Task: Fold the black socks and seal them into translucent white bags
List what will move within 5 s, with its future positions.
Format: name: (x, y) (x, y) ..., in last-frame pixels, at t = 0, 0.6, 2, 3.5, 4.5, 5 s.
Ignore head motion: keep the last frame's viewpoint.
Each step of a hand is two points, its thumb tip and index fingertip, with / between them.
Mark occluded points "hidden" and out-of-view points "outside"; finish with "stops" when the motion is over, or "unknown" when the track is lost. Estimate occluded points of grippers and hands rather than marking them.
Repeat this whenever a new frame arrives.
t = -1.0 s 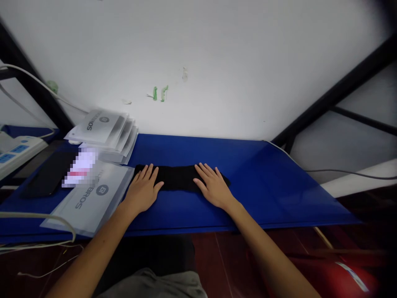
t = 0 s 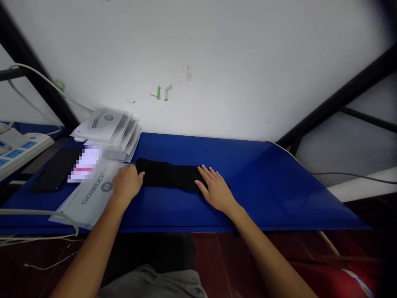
black socks: (179, 177) (179, 178) (192, 179) (200, 181) (203, 184) (197, 184)
left hand: (142, 171)/(136, 172) (142, 166)/(139, 157) (190, 185)/(189, 167) (193, 177)/(195, 168) (208, 190)/(209, 177) (175, 175)/(176, 164)
right hand: (196, 181)/(197, 168) (201, 176)/(199, 166) (205, 176)/(200, 170) (215, 172)/(208, 166) (225, 169)/(214, 169) (196, 192)/(192, 176)

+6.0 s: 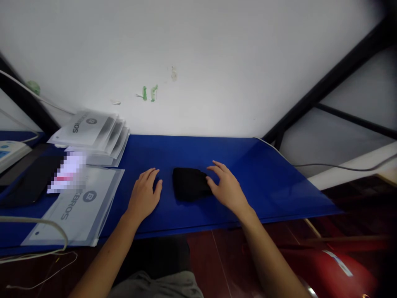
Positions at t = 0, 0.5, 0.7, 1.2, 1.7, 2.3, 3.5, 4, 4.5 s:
black socks: (191, 184) (185, 182) (184, 181) (183, 181) (180, 180) (180, 181) (201, 181) stops
translucent white zip bag with logo: (79, 204) (79, 204) (79, 204) (79, 204) (79, 204) (79, 204) (154, 174) (154, 167) (154, 170)
left hand: (160, 179)/(160, 170) (160, 180)/(160, 170) (160, 180)/(159, 171) (160, 180)/(159, 171) (156, 179)/(157, 170) (132, 183)/(132, 173) (153, 188)/(155, 185) (147, 178)/(152, 177) (149, 178)/(153, 174)
right hand: (206, 177)/(204, 169) (186, 182)/(181, 173) (188, 178)/(185, 167) (184, 194)/(182, 179) (173, 183)/(172, 167) (172, 185)/(173, 169) (191, 181)/(196, 167) (172, 193)/(165, 180) (175, 183)/(166, 174)

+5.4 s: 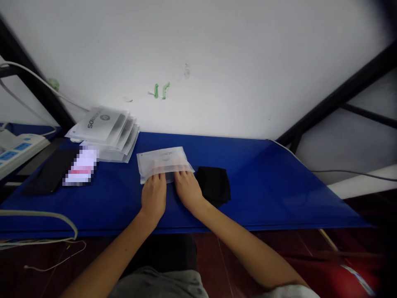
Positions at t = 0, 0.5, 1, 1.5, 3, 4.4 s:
black socks: (213, 185) (213, 185) (213, 185) (210, 181) (200, 175) (178, 175)
translucent white zip bag with logo: (164, 165) (168, 163) (166, 162) (162, 155) (164, 156) (159, 156)
left hand: (158, 181)/(164, 166) (162, 179)/(165, 174) (152, 171)/(155, 173) (150, 166)/(154, 164) (150, 166)/(155, 164) (159, 168)/(162, 171)
right hand: (178, 175)/(170, 161) (176, 175)/(171, 164) (167, 188)/(167, 171) (197, 190)/(206, 169) (211, 184)/(194, 169) (189, 183)/(173, 168)

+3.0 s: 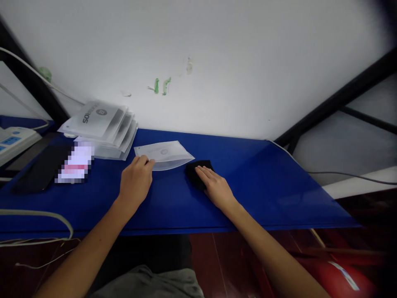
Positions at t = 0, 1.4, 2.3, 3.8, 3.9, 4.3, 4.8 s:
black socks: (200, 175) (177, 175) (168, 169) hidden (162, 163) stops
translucent white zip bag with logo: (163, 155) (158, 155) (156, 151) (156, 154) (159, 156) (162, 159) (161, 160)
left hand: (149, 165)/(153, 163) (158, 167)/(161, 170) (158, 171)/(163, 169) (151, 176)/(158, 173) (146, 176)/(153, 174) (143, 178)/(150, 175) (142, 180)/(149, 177)
right hand: (210, 183)/(193, 168) (188, 182)/(173, 167) (176, 176)/(163, 162) unknown

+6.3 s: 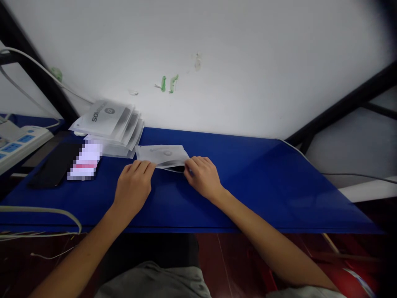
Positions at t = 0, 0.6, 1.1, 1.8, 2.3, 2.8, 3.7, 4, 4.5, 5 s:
black socks: (172, 166) (172, 166) (175, 164) (178, 162) (188, 163) hidden hidden hidden hidden hidden
translucent white zip bag with logo: (163, 157) (169, 164) (161, 167) (172, 166) (186, 165) (196, 168) (197, 173) (194, 172) (186, 166) (184, 164)
left hand: (146, 171)/(156, 166) (139, 160)/(148, 160) (173, 166)/(173, 169) (159, 164)/(157, 149) (157, 164)/(159, 164) (161, 168)/(163, 167) (160, 170)/(166, 174) (157, 171)/(163, 174) (154, 170)/(158, 170) (164, 171)/(170, 173)
right hand: (187, 165)/(185, 169) (196, 168)/(190, 169) (192, 167)/(187, 172) (203, 163)/(202, 167) (193, 169)/(192, 159) (182, 166)/(179, 170) (169, 172)/(166, 172) (176, 173)/(173, 174) (182, 170)/(176, 171) (182, 172)/(177, 174)

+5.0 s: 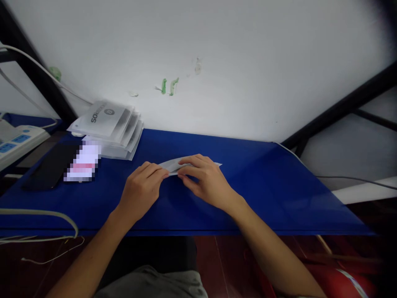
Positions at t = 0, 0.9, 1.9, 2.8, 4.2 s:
black socks: hidden hidden (168, 182) (168, 182) (177, 176)
translucent white zip bag with logo: (184, 166) (169, 165) (164, 179) (165, 180) (176, 175)
left hand: (165, 174)/(170, 175) (146, 173)/(151, 173) (168, 185)/(163, 166) (164, 184)/(162, 167) (146, 173)/(147, 163)
right hand: (182, 175)/(177, 176) (202, 169)/(198, 170) (172, 185)/(172, 167) (173, 185)/(172, 167) (177, 176)/(183, 170)

